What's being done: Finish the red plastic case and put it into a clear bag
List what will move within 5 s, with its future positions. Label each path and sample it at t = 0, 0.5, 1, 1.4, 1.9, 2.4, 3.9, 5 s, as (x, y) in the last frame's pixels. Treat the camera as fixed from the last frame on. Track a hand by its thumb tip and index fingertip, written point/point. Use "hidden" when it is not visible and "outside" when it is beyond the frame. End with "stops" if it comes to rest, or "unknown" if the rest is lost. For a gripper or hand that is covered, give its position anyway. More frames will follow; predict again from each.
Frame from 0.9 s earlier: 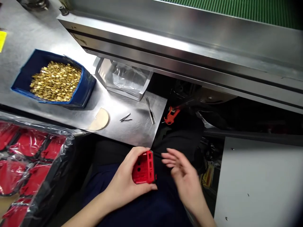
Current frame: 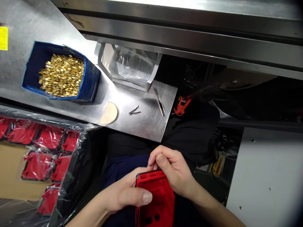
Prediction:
red plastic case with black rim: (155, 199) (154, 200) (154, 202) (153, 201) (153, 202) (152, 201) (147, 194) (151, 196)
small metal nail clipper: (134, 111) (134, 111) (134, 111) (134, 111) (134, 111) (134, 111) (145, 121) (146, 176)
left hand: (153, 199)/(164, 195) (152, 194)/(163, 193) (151, 196)/(169, 190) (150, 192)/(165, 188) (151, 191)/(166, 187) (148, 192)/(169, 177) (126, 201)/(152, 158) (139, 201)/(157, 160)
right hand: (156, 156)/(149, 166) (157, 156)/(148, 167) (160, 157)/(152, 167) (161, 155)/(153, 164) (162, 153)/(157, 164) (181, 152)/(170, 153) (146, 123)/(146, 121) (156, 181)/(148, 175)

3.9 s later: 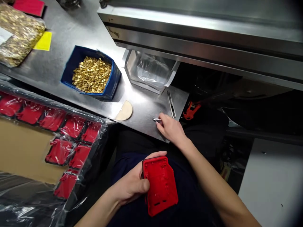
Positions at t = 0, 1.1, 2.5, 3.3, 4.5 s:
red plastic case with black rim: (160, 185) (163, 188) (158, 172) (166, 164) (164, 161)
small metal nail clipper: (158, 120) (164, 166) (157, 122) stops
left hand: (147, 185)/(164, 155) (157, 187)/(169, 157) (160, 167)/(160, 147) (160, 141)/(166, 143) (162, 146)/(169, 148)
right hand: (158, 122)/(158, 120) (170, 173)/(163, 167) (161, 128)/(162, 121) (166, 184)/(166, 180) (161, 161)/(164, 170)

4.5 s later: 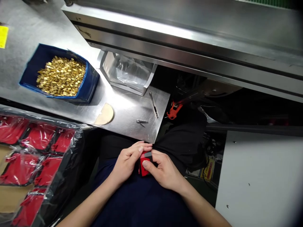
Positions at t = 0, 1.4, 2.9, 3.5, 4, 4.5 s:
red plastic case with black rim: (146, 163) (143, 159) (145, 159) (148, 158) (146, 158) (121, 165)
left hand: (144, 148)/(152, 149) (147, 167)/(148, 143) (142, 139)/(147, 140) (150, 178)/(144, 140) (142, 152)/(143, 138) (109, 146)/(127, 140)
right hand: (143, 163)/(147, 173) (147, 150)/(146, 163) (145, 146)/(146, 156) (151, 143)/(147, 151) (151, 142)/(146, 150) (143, 137)/(143, 141)

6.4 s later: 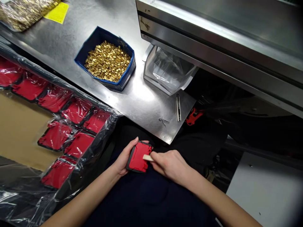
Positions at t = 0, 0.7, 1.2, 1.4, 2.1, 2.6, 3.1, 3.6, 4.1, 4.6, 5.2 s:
red plastic case with black rim: (140, 157) (138, 156) (138, 154) (138, 156) (137, 157) (137, 155) (136, 153) (139, 150) (149, 155) (150, 158) (148, 171)
beige half-round pad: (150, 158) (144, 158) (143, 155) (140, 160) (147, 157) (144, 149) (138, 116) (140, 111) stops
orange air blow gun: (194, 116) (194, 116) (194, 116) (194, 116) (194, 116) (194, 116) (194, 116) (194, 115) (191, 140) (192, 148) (194, 164)
left hand: (139, 138)/(148, 142) (138, 138)/(147, 141) (138, 137)/(147, 141) (138, 137)/(148, 141) (138, 137)/(148, 142) (139, 137)/(148, 141) (135, 134)/(146, 139) (135, 132)/(148, 135) (145, 141)/(149, 136) (152, 154)/(150, 138) (146, 176)/(159, 147)
right hand: (149, 160)/(151, 160) (147, 163)/(150, 163) (145, 160)/(148, 160) (145, 161)/(148, 161) (146, 160)/(148, 159) (145, 156)/(148, 155) (137, 115)/(144, 116) (198, 120)/(191, 114) (195, 139)/(192, 135) unknown

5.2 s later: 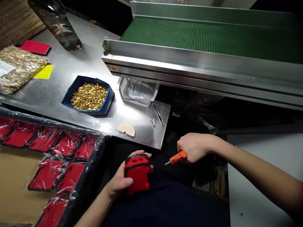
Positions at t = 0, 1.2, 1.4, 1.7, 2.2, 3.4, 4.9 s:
red plastic case with black rim: (138, 174) (139, 166) (141, 161) (152, 143) (155, 135) stops
orange air blow gun: (178, 157) (172, 121) (174, 118) stops
clear plastic bag: hidden hidden hidden hidden hidden (163, 149) (147, 159)
left hand: (137, 179)/(146, 153) (138, 159)/(141, 149) (139, 152)/(141, 146) (148, 135)/(152, 137) (137, 103)/(136, 104) (154, 133)/(156, 127) (142, 161)/(134, 164)
right hand: (187, 163)/(192, 160) (175, 120)/(172, 115) (176, 127)/(174, 127) (160, 149)/(153, 162) (160, 143)/(157, 150) (161, 143)/(158, 148) (152, 154)/(156, 151)

